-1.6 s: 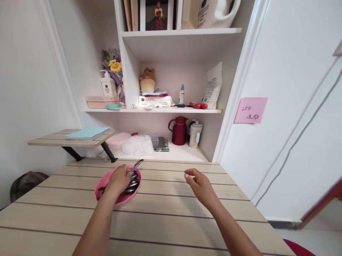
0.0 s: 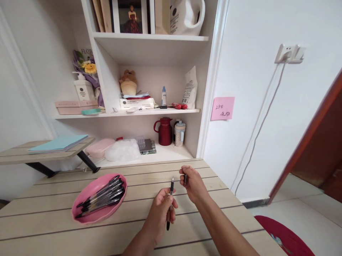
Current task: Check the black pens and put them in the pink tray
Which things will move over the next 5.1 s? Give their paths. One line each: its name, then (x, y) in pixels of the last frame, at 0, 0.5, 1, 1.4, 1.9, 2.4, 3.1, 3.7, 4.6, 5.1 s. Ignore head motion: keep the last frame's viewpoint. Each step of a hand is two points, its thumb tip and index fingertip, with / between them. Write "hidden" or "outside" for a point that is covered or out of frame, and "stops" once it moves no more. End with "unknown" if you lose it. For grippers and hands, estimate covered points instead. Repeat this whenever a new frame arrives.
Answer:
black pen with clear barrel: (170, 203) (167, 204) (166, 204) (165, 204) (165, 204) (164, 204) (159, 197) (182, 179) (204, 173) (203, 172)
clear and black pen cap: (185, 178) (177, 180) (177, 180) (176, 180) (176, 180) (172, 185) (167, 193) hidden hidden hidden
left hand: (174, 196)/(175, 193) (170, 192)/(172, 195) (169, 191)/(171, 195) (169, 191)/(171, 196) (169, 192)/(170, 195) (169, 192)/(169, 197) (158, 188)/(159, 188) (158, 189)/(160, 185) (169, 194)/(170, 194) (169, 194)/(170, 194)
right hand: (182, 167)/(183, 169) (167, 177)/(171, 183) (168, 178)/(169, 183) (167, 179)/(170, 184) (167, 180)/(168, 183) (167, 179)/(169, 184) (161, 197)/(164, 197) (185, 181)/(184, 180) (206, 173)/(204, 173) (204, 172)/(204, 172)

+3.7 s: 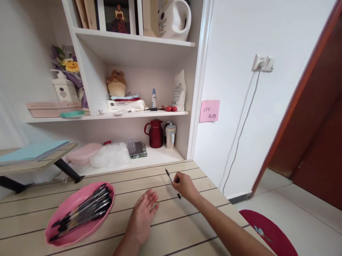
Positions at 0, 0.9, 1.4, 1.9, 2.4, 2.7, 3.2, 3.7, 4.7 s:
black pen with clear barrel: (173, 183) (194, 174) stops
clear and black pen cap: hidden hidden hidden hidden (180, 185) (186, 194) (187, 194) (188, 191) (195, 169)
left hand: (149, 196)/(151, 191) (160, 201)/(160, 200) stops
right hand: (176, 185)/(175, 184) (196, 175)/(195, 174) (195, 174)/(194, 174) (196, 168)/(196, 171) (180, 188)/(180, 189) (183, 184)/(183, 186) (194, 194)/(193, 194) (195, 196)/(192, 195) (197, 172)/(197, 172)

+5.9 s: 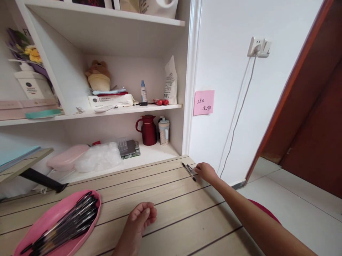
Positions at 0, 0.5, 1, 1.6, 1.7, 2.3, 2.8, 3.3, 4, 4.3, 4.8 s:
left hand: (152, 208)/(154, 207) (150, 209)/(153, 208) (153, 208)/(154, 207) (152, 209)/(154, 207) (152, 209)/(154, 207) (151, 208)/(154, 207) (151, 209)/(154, 207) (151, 209)/(154, 208) (96, 201)/(99, 188) (67, 226)/(72, 224) (73, 217)/(78, 215)
right hand: (196, 170)/(197, 174) (197, 178)/(199, 180) (195, 177)/(197, 177) (195, 176)/(196, 177) (195, 176)/(196, 177) (194, 176)/(197, 178) (193, 179)/(195, 181) (194, 179)/(197, 181) (194, 212)/(196, 214) (179, 228)/(182, 230) (148, 223)/(154, 230)

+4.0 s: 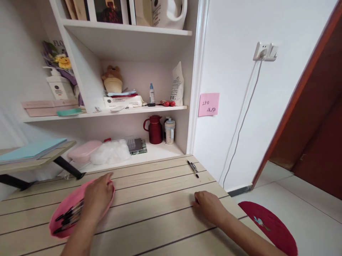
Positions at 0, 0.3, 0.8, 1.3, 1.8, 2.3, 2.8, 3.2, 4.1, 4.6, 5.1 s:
black pen with clear barrel: hidden hidden (91, 194) (158, 217) stops
clear and black pen cap: hidden hidden (103, 183) (160, 193) (164, 188) (176, 178) (175, 185) (174, 185) (188, 167) stops
left hand: (112, 185)/(115, 175) (89, 203)/(93, 203) (95, 195)/(98, 196) (164, 201)/(165, 202) (165, 205)/(165, 197) (164, 205)/(165, 198) (165, 206)/(166, 199) (165, 206)/(166, 199) (166, 205)/(167, 199) (166, 205)/(167, 200) (166, 205)/(168, 202)
right hand: (196, 202)/(198, 204) (182, 214)/(185, 216) (156, 205)/(160, 212) (159, 183)/(158, 188) (163, 181)/(160, 187) (174, 180)/(175, 183) (180, 189)/(180, 184) (180, 187)/(180, 187) (190, 170)/(192, 170) (181, 173)/(185, 177) (162, 188)/(165, 195)

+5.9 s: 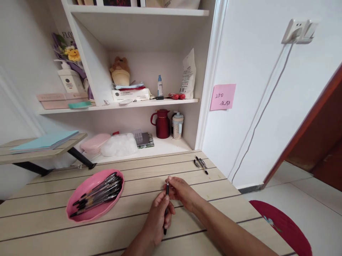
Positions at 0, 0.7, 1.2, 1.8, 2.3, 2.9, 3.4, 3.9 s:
black pen with clear barrel: (166, 207) (165, 207) (166, 208) (166, 207) (166, 207) (164, 200) (192, 168) (197, 168)
left hand: (170, 195)/(173, 197) (169, 194)/(172, 196) (170, 195)/(173, 193) (171, 195)/(174, 194) (171, 196)/(174, 194) (164, 192)/(164, 189) (164, 192)/(168, 187) (166, 193)/(170, 191)
right hand: (168, 179)/(167, 187) (167, 179)/(167, 185) (190, 179)/(189, 180) (203, 171)/(204, 173) (201, 169)/(203, 171) (172, 215)/(175, 219) (198, 178)/(198, 181) (201, 173)/(201, 176)

